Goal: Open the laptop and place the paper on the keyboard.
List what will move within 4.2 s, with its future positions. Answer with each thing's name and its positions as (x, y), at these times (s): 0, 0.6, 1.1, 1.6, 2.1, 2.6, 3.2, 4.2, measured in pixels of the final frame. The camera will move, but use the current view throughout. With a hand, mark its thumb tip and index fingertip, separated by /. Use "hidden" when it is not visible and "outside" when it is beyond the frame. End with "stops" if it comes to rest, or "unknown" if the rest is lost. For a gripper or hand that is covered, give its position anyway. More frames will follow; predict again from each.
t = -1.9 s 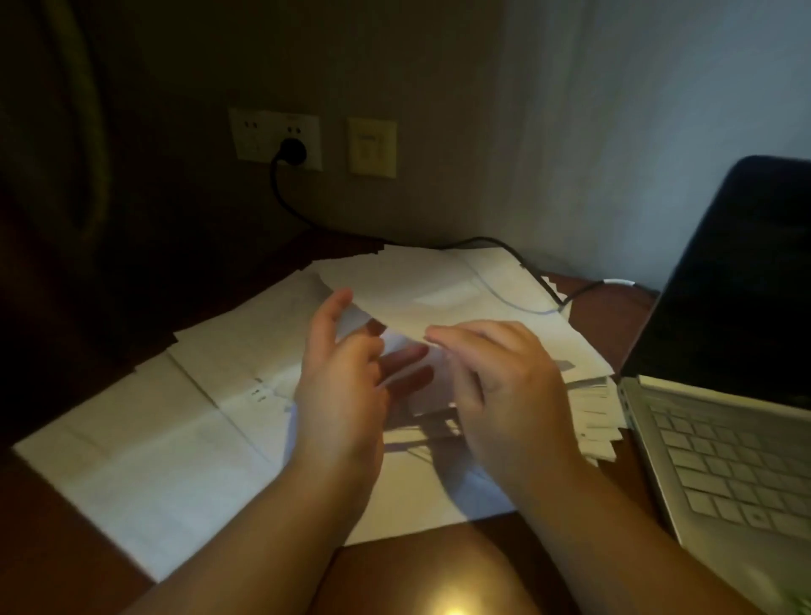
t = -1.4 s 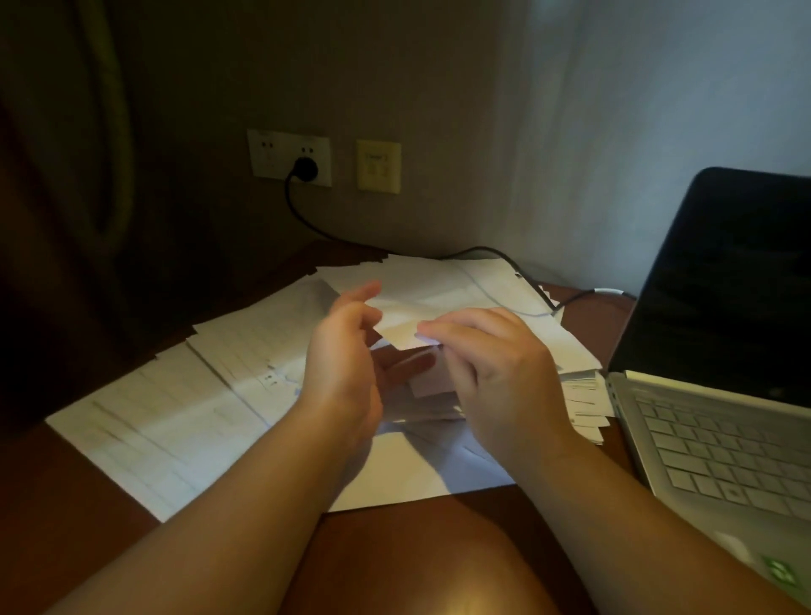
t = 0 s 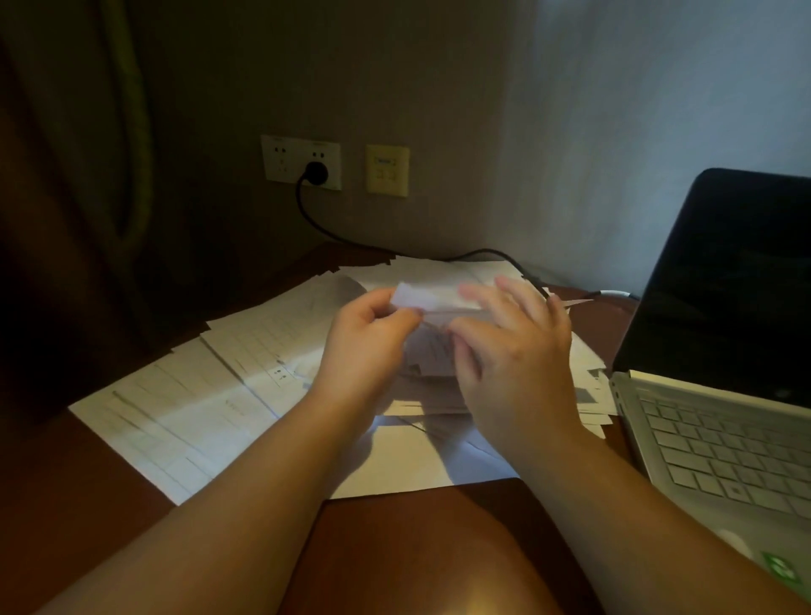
stack of white paper sheets: (456, 294) (454, 284) (445, 253) (457, 283) (463, 303) (455, 266) (459, 282) (424, 347)
left hand: (415, 311)/(435, 311) (392, 285)/(385, 289) (374, 281)/(384, 294) (410, 299)/(419, 306) (434, 317)/(445, 303) (379, 278)/(401, 290) (386, 286)/(406, 284) (382, 362)/(395, 365)
right hand: (455, 333)/(444, 334) (457, 337)/(458, 285) (425, 381)/(444, 362) (461, 352)/(458, 359) (453, 329)/(452, 315) (444, 376)/(436, 359) (445, 339)/(443, 343) (450, 440)/(397, 370)

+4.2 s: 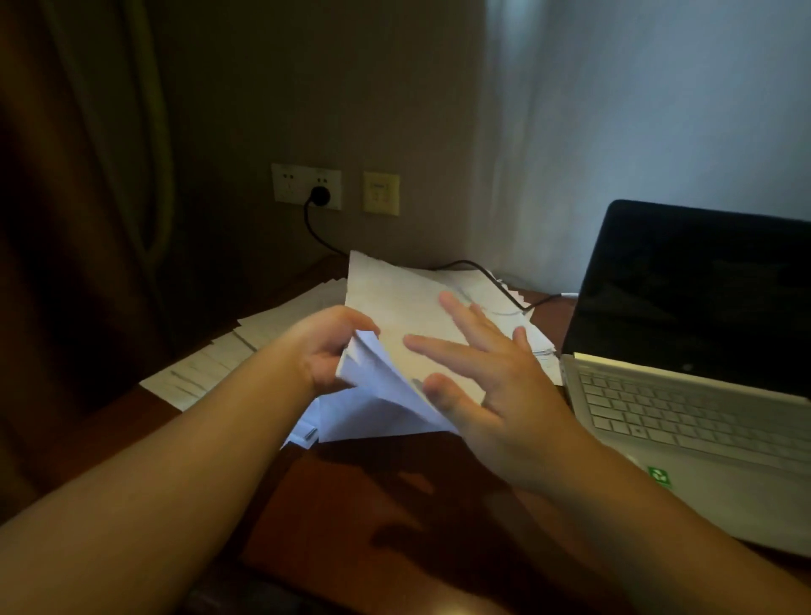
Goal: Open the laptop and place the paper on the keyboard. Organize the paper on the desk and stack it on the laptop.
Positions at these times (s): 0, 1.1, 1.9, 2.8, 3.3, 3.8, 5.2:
stack of white paper sheets: (412, 330) (471, 274) (480, 305) (485, 320) (503, 371) (634, 415) (751, 487)
left hand: (381, 341)/(391, 343) (368, 302)/(376, 285) (397, 355)/(378, 326) (402, 352)/(379, 340) (416, 380)/(405, 358) (493, 428)/(471, 412) (576, 401)/(574, 365)
right hand: (423, 362)/(393, 334) (538, 293)/(547, 264) (509, 379)/(527, 349) (533, 373)/(543, 367) (563, 393)/(570, 373) (650, 475)/(657, 449) (675, 482)/(664, 479)

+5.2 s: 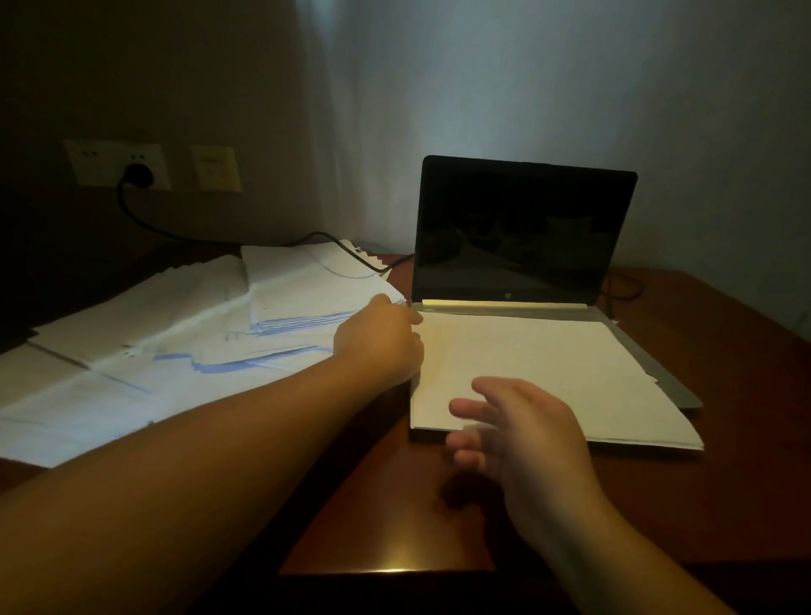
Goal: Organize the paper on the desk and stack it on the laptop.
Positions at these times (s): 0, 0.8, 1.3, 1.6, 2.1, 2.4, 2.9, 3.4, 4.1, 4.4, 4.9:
stack of white paper sheets: (539, 370) (492, 349) stops
stack of hole-punched paper sheets: (310, 281) (310, 281) (304, 270) (292, 259) (268, 269) (257, 263) (275, 276) (281, 270) (258, 284) (273, 278) (287, 268)
left hand: (417, 337)/(415, 307) (215, 269)/(215, 249) (221, 286)/(221, 270) (214, 277)/(225, 286) (225, 304)/(222, 301) (218, 305)/(216, 303) (220, 295)/(221, 295) (234, 295)/(238, 296) (226, 303)/(225, 300) (227, 272)/(242, 288) (289, 339)/(277, 292)
right hand: (476, 376)/(469, 376) (294, 311)/(267, 285) (284, 320)/(284, 325) (269, 289)/(264, 294) (275, 297)/(275, 282) (290, 319)/(283, 298) (292, 308)/(287, 315) (283, 306)/(278, 306) (276, 317)/(278, 311) (292, 304)/(278, 270) (299, 286)/(307, 213)

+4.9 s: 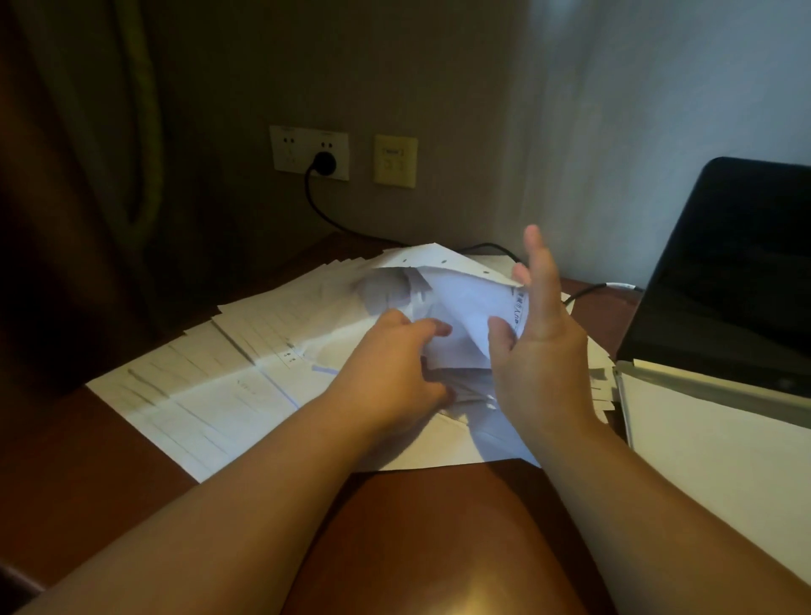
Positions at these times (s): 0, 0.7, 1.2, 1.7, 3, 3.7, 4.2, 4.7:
stack of hole-punched paper sheets: (463, 285) (430, 297) (452, 295) (457, 288) (399, 314) (459, 286) (513, 287) (549, 318)
left hand: (459, 381)/(453, 317) (427, 357)/(440, 341) (433, 326)/(428, 287) (426, 349)/(443, 335) (384, 300)/(390, 324) (381, 335)/(384, 296) (382, 298)/(313, 215) (422, 392)/(358, 309)
right hand: (488, 318)/(533, 228) (479, 327)/(465, 311) (494, 319)/(483, 307) (506, 313)/(504, 290) (410, 370)/(379, 357) (534, 307)/(542, 295) (622, 346)/(623, 286) (607, 418)/(630, 378)

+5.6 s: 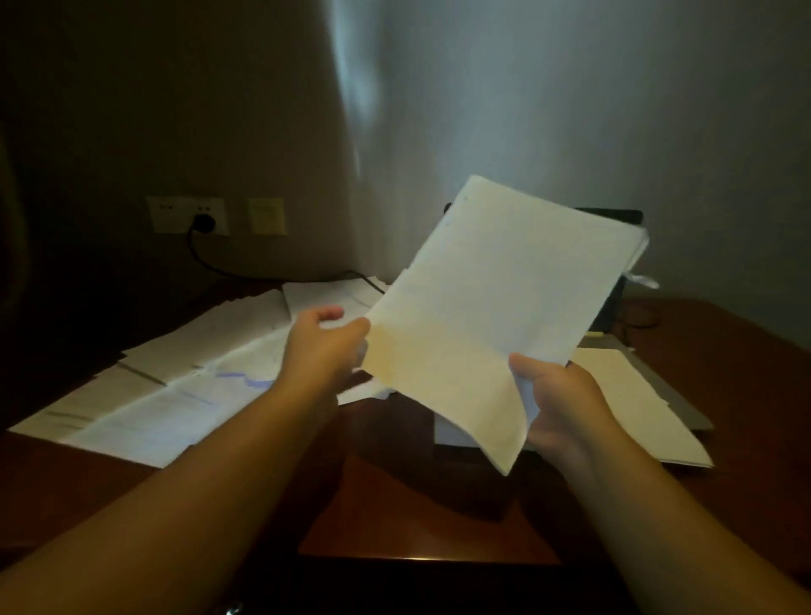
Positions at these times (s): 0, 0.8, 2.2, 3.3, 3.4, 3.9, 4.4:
stack of hole-punched paper sheets: (494, 311) (549, 368) (555, 383) (471, 350) stops
stack of wrinkled white paper sheets: (329, 295) (329, 295) (329, 295) (329, 295) (329, 295) (336, 307) (346, 307)
left hand: (364, 321)/(344, 310) (454, 350)/(445, 325) (451, 361)/(441, 338) (276, 317)/(274, 297) (276, 320)/(273, 299) (304, 337)/(306, 320) (305, 345)/(315, 331)
right hand: (506, 354)/(514, 342) (565, 409)/(573, 416) (568, 429)/(567, 412) (330, 343)/(315, 322) (324, 346)/(313, 332) (339, 329)/(324, 291) (330, 345)/(317, 331)

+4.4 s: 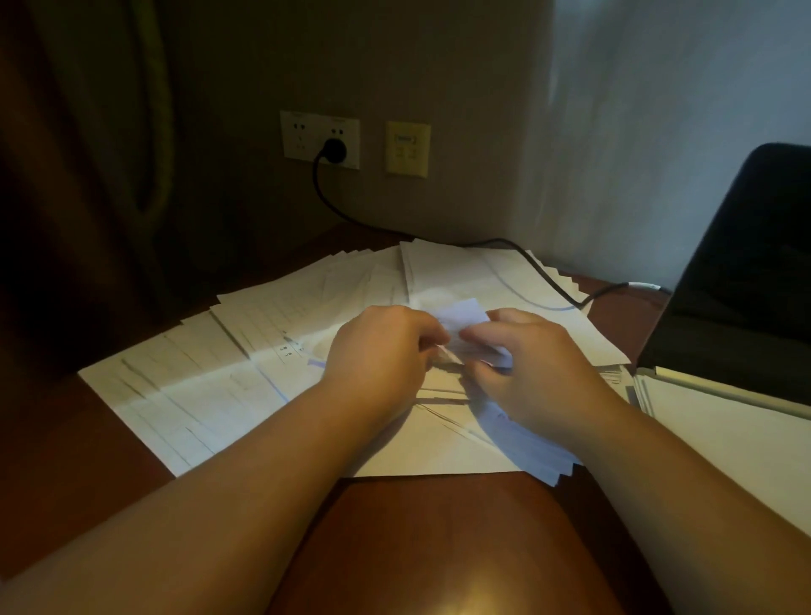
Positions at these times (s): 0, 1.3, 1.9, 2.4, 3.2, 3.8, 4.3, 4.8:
stack of wrinkled white paper sheets: (494, 294) (489, 291) (481, 288) (488, 278) (472, 291) (440, 297) (431, 279) (452, 218)
left hand: (431, 344)/(449, 326) (434, 327)/(449, 295) (443, 333)/(444, 299) (439, 338)/(446, 335) (455, 302)/(449, 298) (415, 310)/(415, 322) (369, 320)/(388, 262) (348, 295)/(350, 254)
right hand: (470, 356)/(454, 329) (466, 355)/(452, 317) (493, 321)/(488, 313) (507, 306)/(519, 250) (480, 332)/(469, 334) (439, 372)/(418, 351) (476, 296)/(557, 177) (533, 260)/(526, 231)

